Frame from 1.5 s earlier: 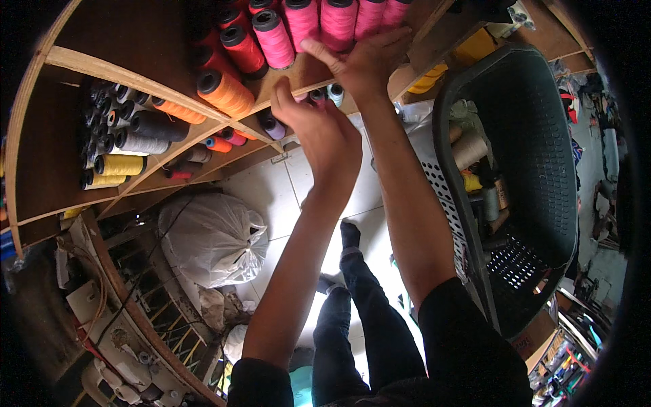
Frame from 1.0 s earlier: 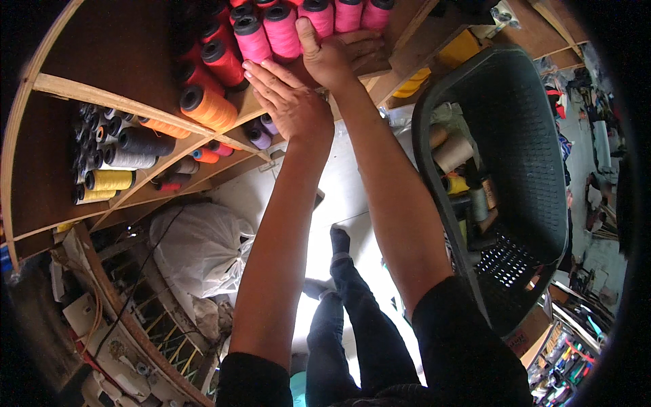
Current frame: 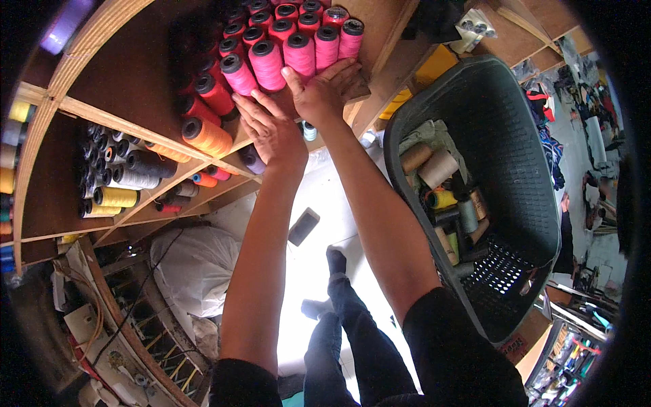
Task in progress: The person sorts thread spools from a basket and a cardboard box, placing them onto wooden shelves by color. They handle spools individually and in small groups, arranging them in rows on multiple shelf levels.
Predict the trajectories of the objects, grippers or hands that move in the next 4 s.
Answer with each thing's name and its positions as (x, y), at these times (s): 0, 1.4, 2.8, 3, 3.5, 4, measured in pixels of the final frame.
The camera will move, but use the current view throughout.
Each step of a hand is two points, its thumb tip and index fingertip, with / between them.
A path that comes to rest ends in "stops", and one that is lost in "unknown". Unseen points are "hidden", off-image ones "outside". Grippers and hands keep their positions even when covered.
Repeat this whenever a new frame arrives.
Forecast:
row of pink thread spools: (297, 56) (297, 61) (316, 77) stops
pair of maroon thread spools: hidden hidden hidden hidden (477, 398) (440, 359)
left hand: (281, 118)/(251, 91) (290, 119)/(279, 84) (342, 349)/(341, 334) (389, 399)/(395, 389) (477, 396)/(482, 392) (441, 356)/(445, 345)
right hand: (279, 69)/(354, 60) (304, 72)/(348, 61) (361, 345)/(361, 334) outside outside/(476, 404) (440, 372)/(441, 363)

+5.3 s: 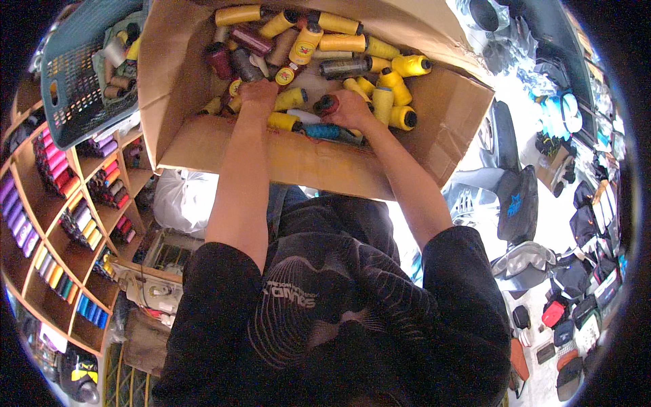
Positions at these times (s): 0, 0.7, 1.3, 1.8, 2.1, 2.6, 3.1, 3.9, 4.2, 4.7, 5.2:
maroon thread spool: hidden (211, 107) (82, 234) (68, 191) (59, 188) (61, 179) (63, 177) (67, 174) hidden hidden hidden
pair of maroon thread spools: (329, 106) (309, 89) (84, 204) (76, 168) (65, 157) (67, 155) (67, 157) (65, 159) hidden hidden hidden
left hand: (268, 95)/(267, 92) (202, 115)/(187, 94) (84, 232)/(72, 227) (69, 193)/(62, 193) (56, 191)/(53, 188) (57, 184)/(53, 182) (62, 180)/(54, 178) (68, 176)/(57, 179) (65, 175)/(53, 176) stops
right hand: (325, 119)/(327, 105) (294, 90)/(318, 63) (87, 221)/(73, 202) (73, 183)/(68, 170) (59, 170)/(58, 161) (58, 168)/(53, 161) (60, 170)/(54, 164) (60, 171)/(51, 169) (65, 152)/(52, 148) (68, 148)/(60, 145) (70, 147)/(59, 145)

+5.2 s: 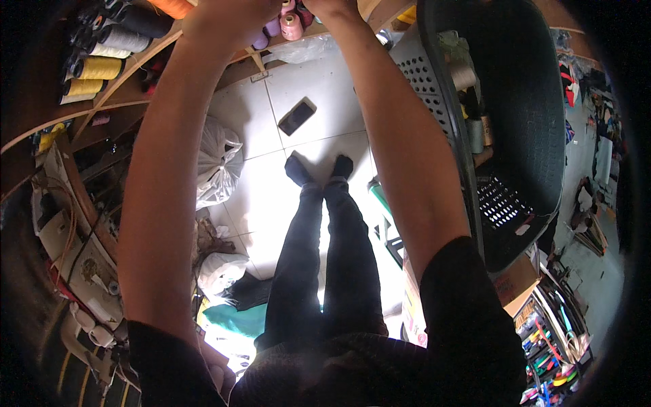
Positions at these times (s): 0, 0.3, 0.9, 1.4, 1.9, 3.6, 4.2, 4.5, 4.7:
maroon spool with yellow label: hidden hidden hidden (477, 321) hidden (458, 311) (458, 348) (432, 354) (372, 340)
maroon spool with yellow label: hidden hidden hidden hidden hidden (449, 328) (466, 355) (452, 357) (419, 336)
left hand: outside (328, 95)/(342, 68) (386, 330)/(390, 324) (452, 332)/(459, 327) (450, 238)/(461, 231) (456, 319)/(461, 292) (463, 358)/(467, 326) (443, 365)/(441, 327) (378, 348)/(376, 307)
right hand: outside (287, 108)/(307, 91) (376, 328)/(382, 320) (434, 357)/(436, 356) (426, 345)/(427, 343) (451, 335)/(451, 320) (463, 366)/(469, 340) (453, 369)/(455, 337) (414, 353)/(416, 314)

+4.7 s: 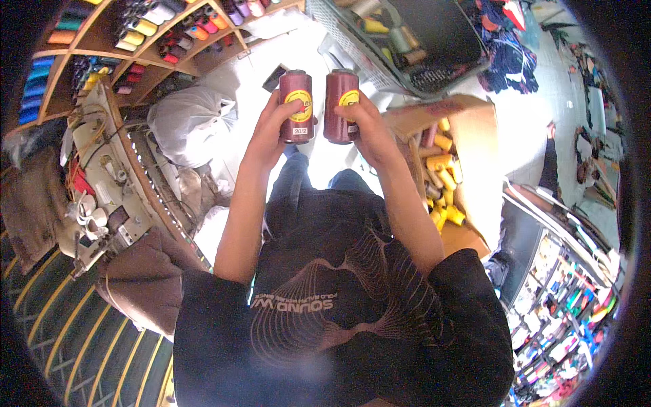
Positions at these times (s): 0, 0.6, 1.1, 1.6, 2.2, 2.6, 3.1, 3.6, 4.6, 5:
maroon spool with yellow label: (296, 106) (248, 8) outside outside hidden hidden hidden hidden hidden hidden
maroon spool with yellow label: (342, 106) (281, 4) outside outside outside hidden hidden hidden hidden hidden
left hand: (297, 100)/(298, 90) outside outside outside outside outside outside outside (413, 199)/(422, 199) (410, 223)/(415, 209)
right hand: (335, 109)/(333, 91) (269, 3)/outside outside outside outside outside outside outside (426, 240)/(428, 237) (420, 248)/(415, 251)

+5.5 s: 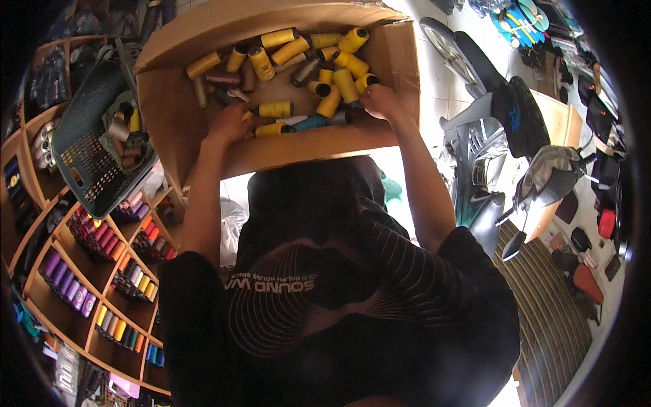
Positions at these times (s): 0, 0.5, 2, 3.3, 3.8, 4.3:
large yellow spool with loose thread: (275, 109) (275, 109) (279, 112) (262, 94) (246, 172) (250, 284)
large yellow thread spool: (353, 40) (353, 40) (353, 40) (351, 46) (333, 60) (214, 176)
left hand: (252, 121)/(247, 109) (299, 137)/(289, 129) (274, 119)/(270, 102) (272, 88)/(270, 86) (243, 157)/(245, 141) (243, 278)/(239, 261)
right hand: (367, 103)/(368, 103) (347, 136)/(348, 134) (347, 82)/(358, 65) (357, 47)/(355, 41) (343, 62)/(346, 43) (226, 149)/(218, 125)

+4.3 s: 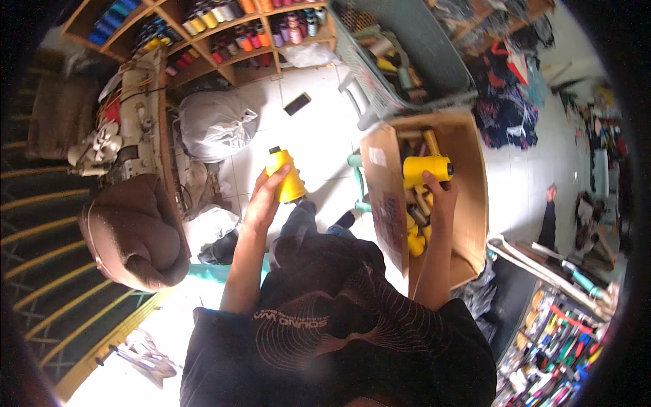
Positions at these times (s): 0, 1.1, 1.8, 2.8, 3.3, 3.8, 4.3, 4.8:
large yellow spool with loose thread: (285, 176) (159, 70) (123, 11) stops
large yellow thread spool: (426, 170) (213, 60) (132, 0) outside outside outside stops
left hand: (285, 166)/(290, 160) (161, 68)/(160, 72) (131, 11)/(117, 15) (134, 15)/(121, 21) (129, 22)/(94, 42) (130, 21)/(95, 41) stops
right hand: (423, 174)/(430, 167) (213, 66)/(221, 57) (136, 10)/outside (138, 9)/outside (126, 18)/outside (131, 18)/outside (130, 17)/outside (135, 14)/outside

